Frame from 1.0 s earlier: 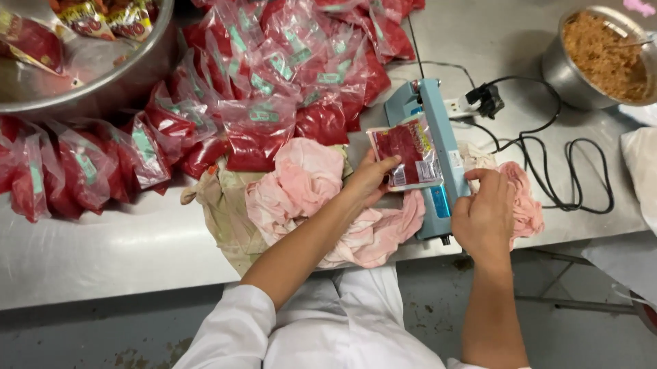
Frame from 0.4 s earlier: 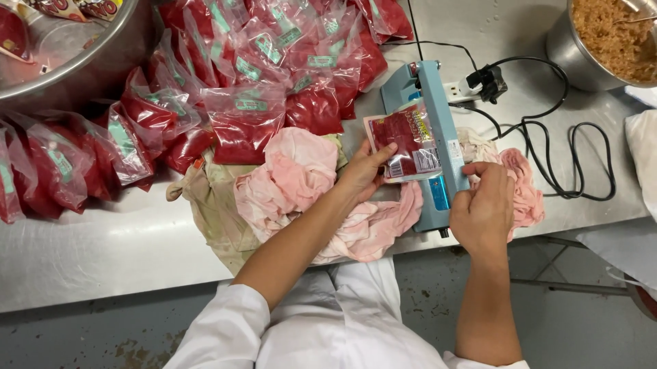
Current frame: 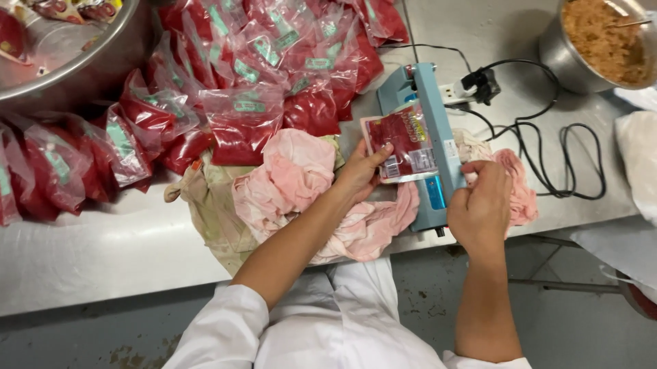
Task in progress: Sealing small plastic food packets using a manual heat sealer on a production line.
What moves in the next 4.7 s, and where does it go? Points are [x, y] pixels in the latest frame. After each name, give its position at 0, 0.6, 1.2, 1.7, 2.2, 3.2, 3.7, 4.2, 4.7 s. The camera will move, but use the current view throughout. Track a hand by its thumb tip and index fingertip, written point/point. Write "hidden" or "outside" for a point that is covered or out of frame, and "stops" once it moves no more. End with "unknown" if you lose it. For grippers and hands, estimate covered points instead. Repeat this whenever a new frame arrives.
red printed food packet: [400, 145] [398, 146] [399, 143] [402, 141] [400, 145] [401, 139] [284, 201] [220, 244] [232, 206]
blue heat sealer lever: [439, 134] [437, 134] [439, 129] [445, 128] [442, 133] [451, 125] [455, 139] stops
light pink cloth: [304, 192] [304, 192] [304, 192] [304, 192] [304, 192] [304, 192] [304, 192] [304, 192] [353, 192]
left hand: [394, 144]/[385, 136] [391, 145]/[382, 135] [380, 139]/[378, 129] [386, 138]/[380, 126] [385, 141]/[380, 131] [399, 137]/[390, 129] [256, 211]/[266, 192] [200, 247]/[199, 224] [245, 202]/[251, 178]
right hand: [469, 194]/[466, 175] [462, 195]/[462, 175] [466, 194]/[464, 179] [475, 185]/[472, 166] [464, 194]/[464, 174] [476, 174]/[474, 160] [331, 197]/[329, 208] [263, 227]/[268, 235] [317, 181]/[309, 161]

